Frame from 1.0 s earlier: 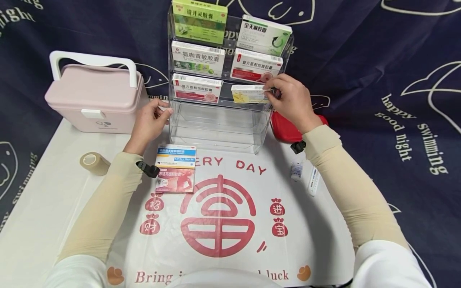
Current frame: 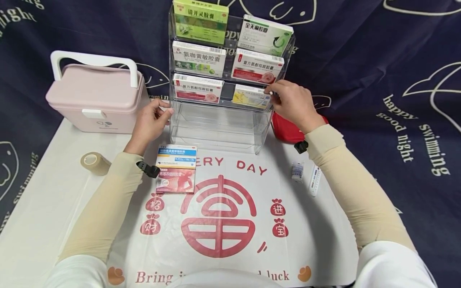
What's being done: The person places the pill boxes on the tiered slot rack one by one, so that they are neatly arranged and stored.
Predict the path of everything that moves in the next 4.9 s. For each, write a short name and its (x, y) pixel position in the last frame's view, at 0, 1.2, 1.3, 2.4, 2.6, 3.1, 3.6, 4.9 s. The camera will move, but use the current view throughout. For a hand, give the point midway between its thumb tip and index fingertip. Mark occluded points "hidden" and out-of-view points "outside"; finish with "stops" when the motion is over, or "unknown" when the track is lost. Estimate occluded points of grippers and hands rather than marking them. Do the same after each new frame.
red and pink pill box: (176, 181) (176, 181) (176, 181) (176, 181) (176, 183) (177, 188) (180, 187) (186, 178)
right hand: (276, 93) (254, 112) (248, 120) (195, 178) (195, 181) (196, 184) (198, 183) (205, 181)

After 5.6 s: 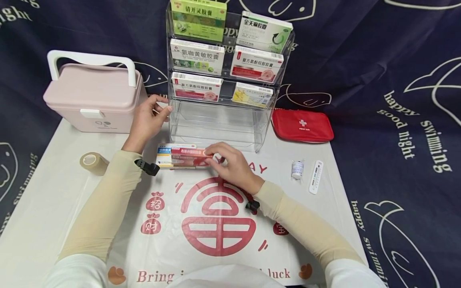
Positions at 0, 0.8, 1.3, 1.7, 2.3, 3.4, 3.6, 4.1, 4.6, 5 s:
red and pink pill box: (190, 157) (199, 103) (195, 111) (194, 111) stops
right hand: (209, 158) (218, 104) (213, 110) (210, 112) (207, 109) (209, 110) (209, 115) (197, 153) (197, 160) (197, 154)

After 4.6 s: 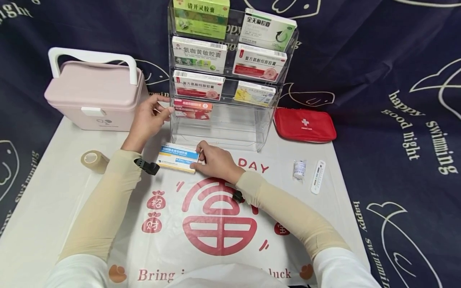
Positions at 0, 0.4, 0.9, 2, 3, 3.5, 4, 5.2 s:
blue, white and orange pill box: (179, 158) (179, 158) (178, 159) (184, 155) (185, 155) (212, 138) (242, 115) (246, 114)
right hand: (198, 159) (199, 153) (198, 156) (202, 153) (204, 153) (232, 135) (265, 113) (267, 110)

